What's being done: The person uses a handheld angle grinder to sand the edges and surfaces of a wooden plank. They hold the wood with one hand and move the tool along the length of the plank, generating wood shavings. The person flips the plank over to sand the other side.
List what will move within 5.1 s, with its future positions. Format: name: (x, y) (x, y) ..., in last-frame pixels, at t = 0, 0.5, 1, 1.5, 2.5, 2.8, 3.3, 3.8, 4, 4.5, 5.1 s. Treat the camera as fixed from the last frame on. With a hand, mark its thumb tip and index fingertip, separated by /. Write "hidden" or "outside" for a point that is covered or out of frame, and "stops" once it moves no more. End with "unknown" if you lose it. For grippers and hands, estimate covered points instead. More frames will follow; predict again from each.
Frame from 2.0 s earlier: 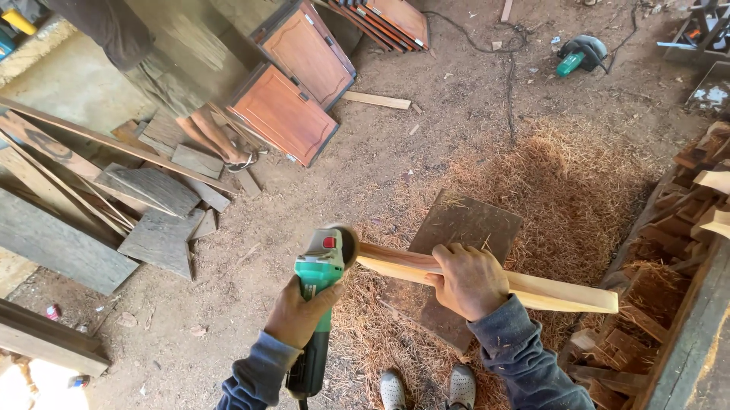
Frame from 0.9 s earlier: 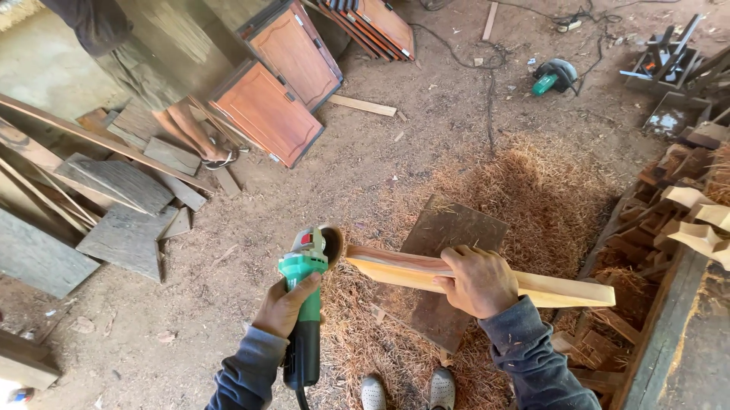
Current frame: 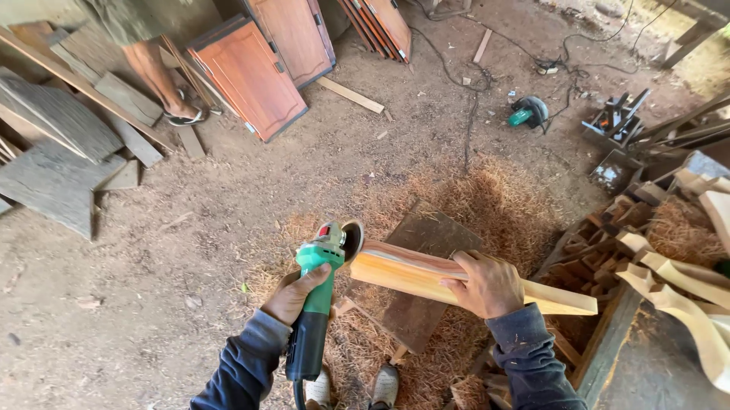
green and black angle grinder: (317, 296) (317, 300) (325, 303) (328, 307) (338, 309) (362, 311) (412, 315) (388, 315) (378, 314) (353, 314) (319, 315)
light wooden plank: (468, 282) (458, 280) (462, 281) (463, 280) (481, 282) (495, 284) (492, 283) (498, 285) (499, 286) (498, 285) (491, 283)
left hand: (324, 268)/(331, 277) (318, 271)/(331, 285) (325, 275)/(341, 291) (327, 278)/(343, 292) (372, 303)/(354, 284) (396, 311)/(368, 293) (445, 318)/(420, 285) (422, 319)/(391, 296) (413, 315)/(378, 294) (386, 312)/(350, 303) (344, 299)/(327, 294)

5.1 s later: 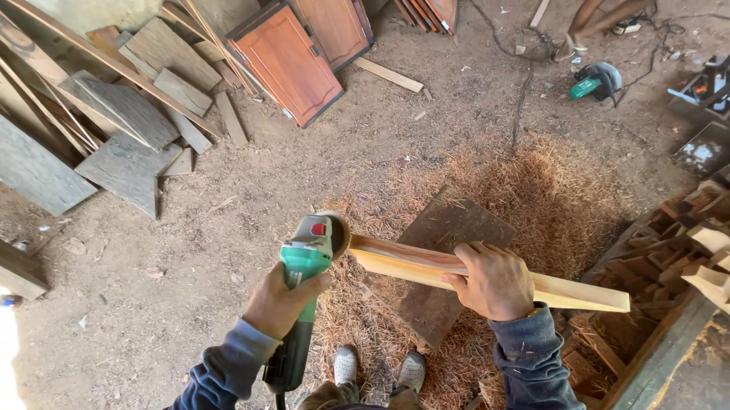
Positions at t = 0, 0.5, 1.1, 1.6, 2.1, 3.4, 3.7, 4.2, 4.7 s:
green and black angle grinder: (301, 294) (308, 293) (320, 292) (326, 293) (323, 291) (331, 292) (334, 292) (338, 297) (341, 294)
light wooden plank: (484, 277) (455, 276) (449, 274) (438, 276) (439, 274) (444, 275) stops
left hand: (325, 280)/(314, 274) (321, 272)/(324, 274) (334, 271)/(341, 270) (328, 266)/(342, 271) (329, 267)/(344, 266) (333, 264)/(348, 271) (334, 263)/(348, 267) (338, 268)/(355, 271) (339, 263)/(360, 270)
right hand: (444, 278)/(462, 261) (385, 262)/(405, 245) (389, 260)/(410, 244) (389, 261)/(413, 243) (389, 262)/(414, 246) (391, 262)/(412, 247) (394, 262)/(415, 244) (396, 262)/(419, 245) (401, 262)/(426, 245)

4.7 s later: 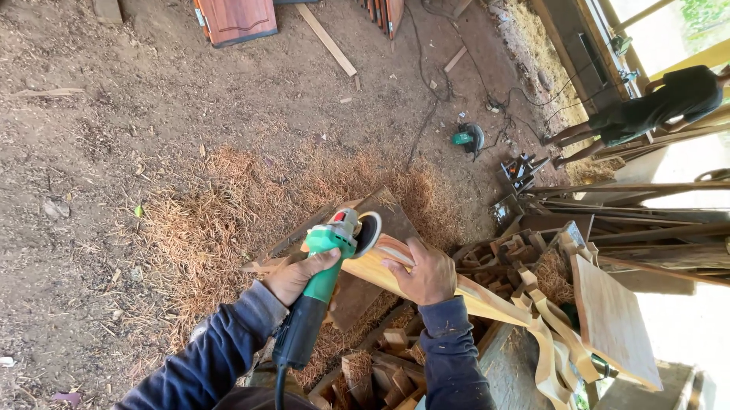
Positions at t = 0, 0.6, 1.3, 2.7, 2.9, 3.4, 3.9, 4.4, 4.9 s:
green and black angle grinder: (321, 284) (318, 285) (311, 284) (297, 285) (298, 286) (305, 292) (305, 290) (226, 313) (200, 286)
light wooden plank: (428, 281) (436, 281) (448, 286) (438, 287) (433, 290) (432, 289) (431, 291) (419, 277) (436, 223)
left hand: (335, 252)/(338, 261) (331, 253)/(330, 267) (338, 266)/(328, 263) (311, 257)/(308, 271) (311, 256)/(309, 267) (319, 260)/(321, 274) (320, 261)/(318, 273) (238, 286)/(238, 299) (206, 269)/(208, 284)
right hand: (383, 262)/(408, 250) (386, 262)/(409, 250) (375, 262)/(396, 254) (372, 266)/(393, 255) (376, 267)/(396, 254) (378, 268)/(401, 257) (380, 270)/(405, 260) (429, 259)/(453, 263) (488, 284)/(502, 275)

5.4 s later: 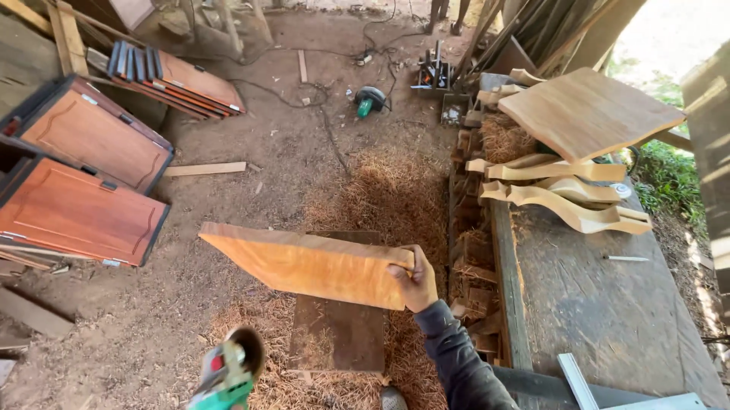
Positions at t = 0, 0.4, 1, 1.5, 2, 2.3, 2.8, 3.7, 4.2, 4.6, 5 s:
green and black angle grinder: (263, 399) (304, 340) (369, 308) (358, 316) (358, 316) (377, 321) (349, 315) (303, 307) (336, 318) (364, 320) (329, 318)
light wooden plank: (314, 264) (327, 255) (332, 257) (334, 259) (331, 263) (333, 259) (329, 263) (327, 266) stops
right hand: (389, 267)/(396, 255) (402, 273)/(407, 259) (398, 279)/(403, 263) (399, 282)/(402, 266) (394, 283)/(398, 269) (396, 283)/(399, 270) (390, 284)/(396, 269) stops

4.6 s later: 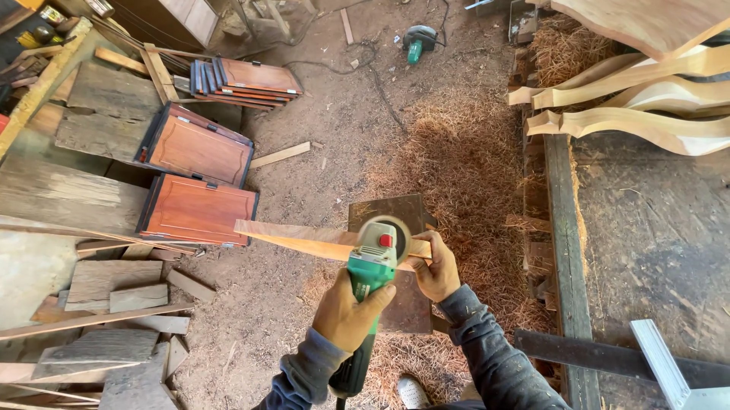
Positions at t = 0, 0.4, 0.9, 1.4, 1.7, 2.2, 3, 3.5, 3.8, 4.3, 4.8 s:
green and black angle grinder: (365, 298) (334, 298) (375, 301) (350, 298) (328, 296) (296, 291) (304, 293) (334, 299) (346, 300) (365, 298) (377, 296)
left hand: (389, 290)/(373, 277) (358, 283)/(343, 275) (400, 293)/(381, 280) (375, 290)/(355, 276) (353, 284)/(328, 275) (319, 274)/(293, 274) (325, 277)/(300, 275) (359, 286)/(340, 275) (371, 287)/(354, 276) (391, 288)/(373, 273) (406, 293)/(380, 282)

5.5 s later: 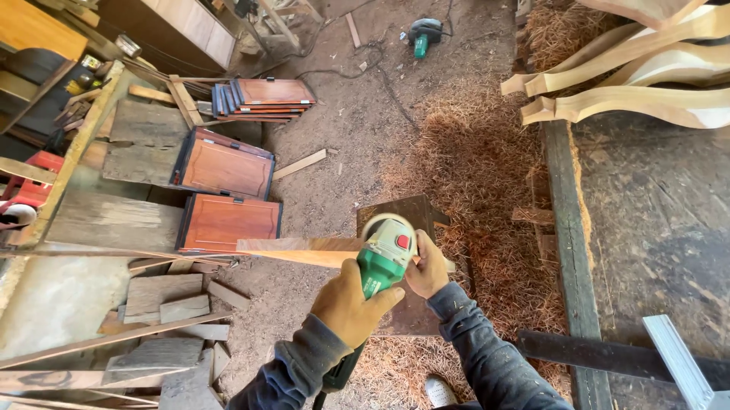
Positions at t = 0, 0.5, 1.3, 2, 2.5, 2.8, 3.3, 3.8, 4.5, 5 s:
green and black angle grinder: (370, 294) (343, 301) (366, 300) (332, 301) (326, 302) (355, 303) (336, 303) (276, 305) (285, 294) (284, 292)
left hand: (397, 294)/(359, 283) (367, 290)/(355, 280) (394, 300)/(354, 291) (352, 284)/(339, 275) (343, 283)/(332, 275) (377, 290)/(360, 277) (358, 290)/(349, 282) (287, 281)/(283, 273) (298, 275)/(296, 272) (295, 272)/(293, 271)
right hand: (402, 256)/(402, 245) (389, 256)/(398, 244) (400, 256)/(400, 243) (389, 256)/(401, 243) (388, 258)/(401, 243) (390, 256)/(398, 243) (389, 253)/(397, 240) (364, 244)/(377, 224) (370, 257)/(392, 242) (372, 257)/(393, 241)

